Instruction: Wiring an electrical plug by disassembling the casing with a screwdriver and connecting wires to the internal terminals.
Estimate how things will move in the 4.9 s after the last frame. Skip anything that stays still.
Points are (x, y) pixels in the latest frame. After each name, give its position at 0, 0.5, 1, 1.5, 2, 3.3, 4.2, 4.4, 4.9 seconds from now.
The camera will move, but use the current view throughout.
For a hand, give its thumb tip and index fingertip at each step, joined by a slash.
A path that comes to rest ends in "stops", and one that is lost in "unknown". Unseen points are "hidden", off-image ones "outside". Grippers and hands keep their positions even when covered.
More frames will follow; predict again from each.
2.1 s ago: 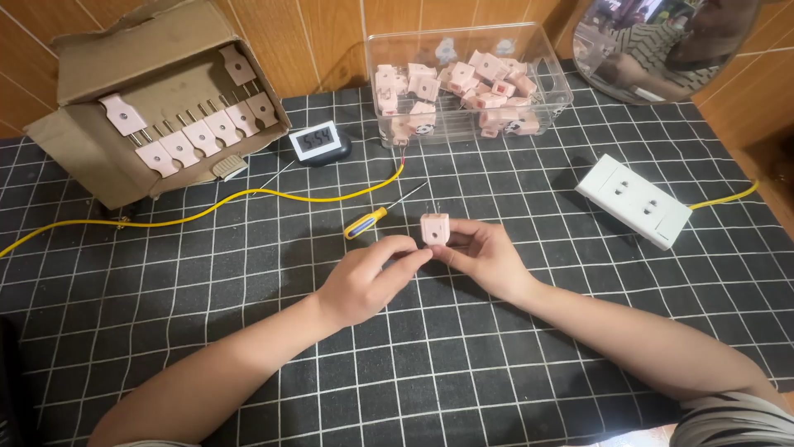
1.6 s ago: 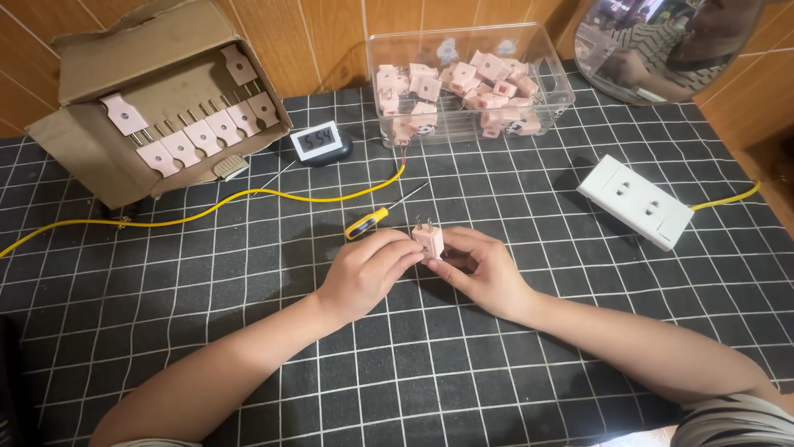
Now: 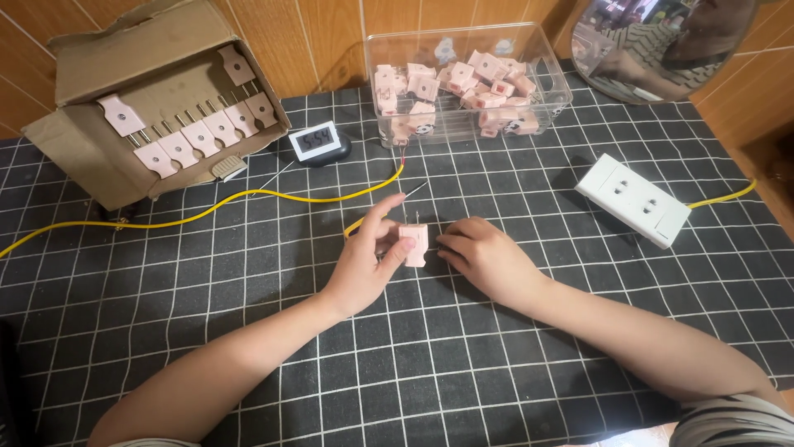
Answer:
pink electrical plug: (413, 245) (422, 253) (423, 252) (441, 228) (454, 208) (449, 210) (441, 214) stops
yellow-handled screwdriver: (357, 225) (357, 225) (357, 225) (357, 225) (368, 192) (376, 205) (373, 222) (378, 224) (382, 230)
left hand: (411, 242)/(403, 196) (421, 256)/(411, 205) (421, 253)/(408, 203) (407, 237)/(406, 200) (350, 210)/(372, 195) (398, 242)/(392, 229) (398, 249)/(388, 239) (406, 253)/(399, 234) (405, 258)/(408, 243)
right hand: (445, 250)/(442, 240) (433, 240)/(428, 246) (433, 240)/(419, 250) (438, 241)/(436, 230) (453, 217)/(451, 213) (445, 221)/(445, 213) (436, 231)/(443, 218) stops

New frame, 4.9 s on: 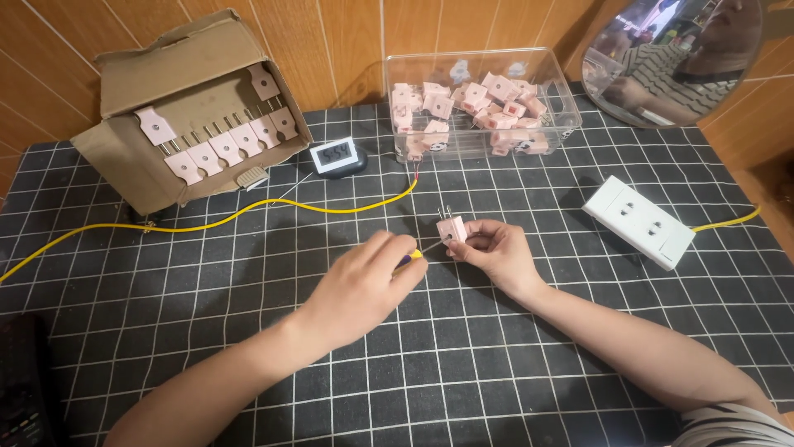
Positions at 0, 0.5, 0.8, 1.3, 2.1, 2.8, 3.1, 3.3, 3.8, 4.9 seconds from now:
pink electrical plug: (452, 231) (451, 229) (453, 227) (454, 226) (473, 215) (483, 204) (484, 208) (483, 211) (489, 217) (474, 228)
left hand: (419, 271)/(421, 257) (411, 262)/(413, 252) (411, 265)/(413, 249) (411, 258)/(399, 240) (402, 233)/(409, 226) (409, 257)/(415, 229) (413, 258)/(413, 239) (418, 257)/(418, 241) (419, 261)/(436, 269) (415, 263)/(419, 246)
right hand: (444, 246)/(452, 235) (447, 244)/(453, 234) (448, 240)/(454, 231) (448, 239)/(454, 230) (468, 233)/(485, 219) (472, 218)/(475, 204) (471, 223)/(475, 212) (470, 227)/(477, 217) (481, 232)/(501, 219) (468, 244)/(484, 230)

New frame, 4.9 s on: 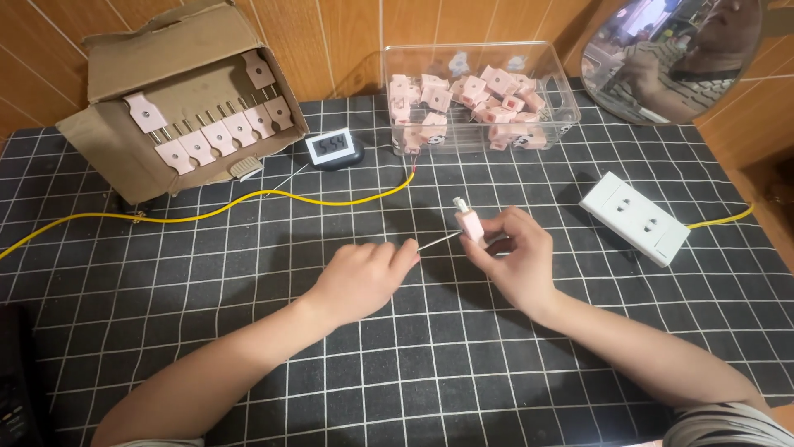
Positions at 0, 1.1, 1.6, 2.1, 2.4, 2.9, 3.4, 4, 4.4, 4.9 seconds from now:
pink electrical plug: (470, 225) (438, 252) (433, 247) (432, 248) (433, 246) (432, 262) (440, 264) (447, 284) (434, 271) (436, 251)
yellow-handled screwdriver: (416, 251) (391, 252) stops
left hand: (410, 260)/(414, 242) (422, 260)/(433, 226) (420, 263)/(417, 236) (420, 262)/(417, 238) (421, 263)/(418, 232) (442, 282)/(433, 248) (430, 277)/(441, 235) (435, 296)/(457, 267) (425, 276)/(444, 239) (428, 264)/(425, 241)
right hand: (464, 241)/(480, 227) (442, 264)/(433, 243) (444, 259)/(441, 228) (444, 258)/(443, 235) (444, 254)/(441, 227) (432, 289)/(444, 270) (439, 285)/(444, 246) (437, 297)/(457, 277) (436, 286)/(441, 269) (448, 261)/(449, 248)

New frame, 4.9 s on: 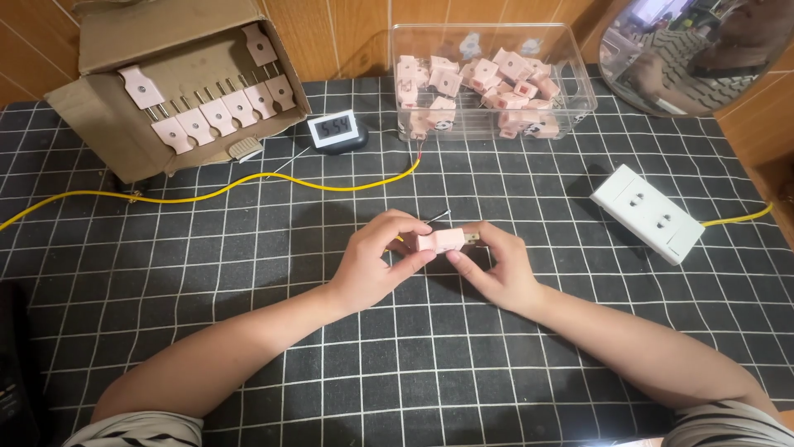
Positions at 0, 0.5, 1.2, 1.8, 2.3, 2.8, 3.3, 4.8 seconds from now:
pink electrical plug: (440, 241) (443, 237) (348, 146) (244, 68) (235, 45) (232, 39) (231, 43) (238, 57)
left hand: (432, 254)/(430, 230) (424, 246)/(431, 242) (337, 144)/(338, 130) (225, 91)/(232, 63) (233, 83)/(246, 61) (238, 82)/(245, 56) (267, 97)/(237, 47) (419, 66)/(432, 56)
right hand: (452, 251)/(454, 238) (445, 254)/(450, 217) (444, 262)/(441, 243) (438, 274)/(432, 265) (438, 276)/(431, 269) stops

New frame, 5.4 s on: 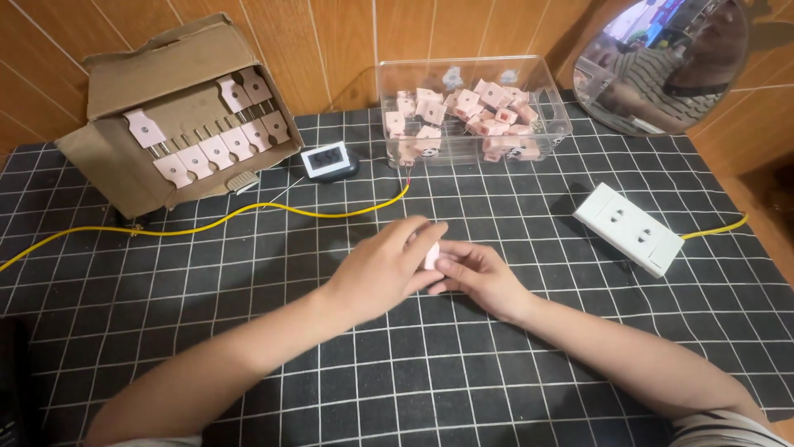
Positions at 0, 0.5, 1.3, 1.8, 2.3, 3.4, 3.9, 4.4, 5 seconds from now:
yellow-handled screwdriver: (382, 251) (380, 247) (382, 245) (382, 246) (385, 248) (383, 237) (379, 242) (377, 239) (375, 235)
pink electrical plug: (431, 256) (447, 232) (452, 220) (453, 235) (458, 227) (460, 216) (454, 218) stops
left hand: (436, 274)/(444, 225) (376, 255)/(386, 236) (383, 250)/(385, 238) (384, 250)/(387, 235) (385, 255)/(399, 244) (373, 243)/(388, 228) (364, 232)/(381, 234) (384, 243)/(385, 221) (370, 235)/(377, 218)
right hand: (435, 263)/(421, 243) (461, 238)/(438, 227) (468, 233)/(447, 211) (450, 253)/(454, 224) (445, 244)/(448, 213) (458, 234)/(463, 205) (454, 237)/(455, 209) stops

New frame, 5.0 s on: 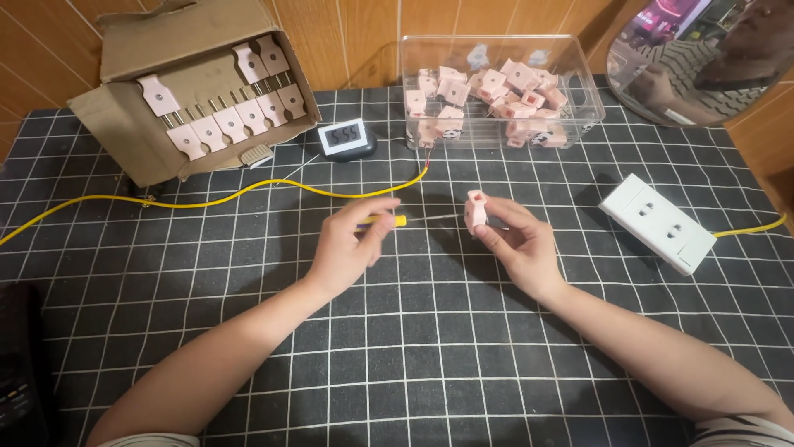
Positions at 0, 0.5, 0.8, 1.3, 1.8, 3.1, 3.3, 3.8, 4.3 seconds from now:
pink electrical plug: (475, 211) (473, 214) (476, 211) (470, 214) (469, 213) (474, 210) (473, 213) (482, 217) (501, 201)
left hand: (387, 221)/(395, 204) (380, 213)/(394, 216) (393, 222)/(400, 215) (383, 215)/(390, 204) (400, 227)/(397, 201) (399, 230)/(403, 206) (394, 220)/(402, 223) (401, 228)/(406, 223) (404, 231)/(409, 226)
right hand: (475, 230)/(479, 202) (471, 233)/(474, 203) (474, 229)/(479, 200) (468, 234)/(470, 203) (466, 233)/(469, 202) (470, 222)/(473, 194) (470, 226)/(473, 195) (474, 228)/(478, 201) (493, 203)/(495, 186)

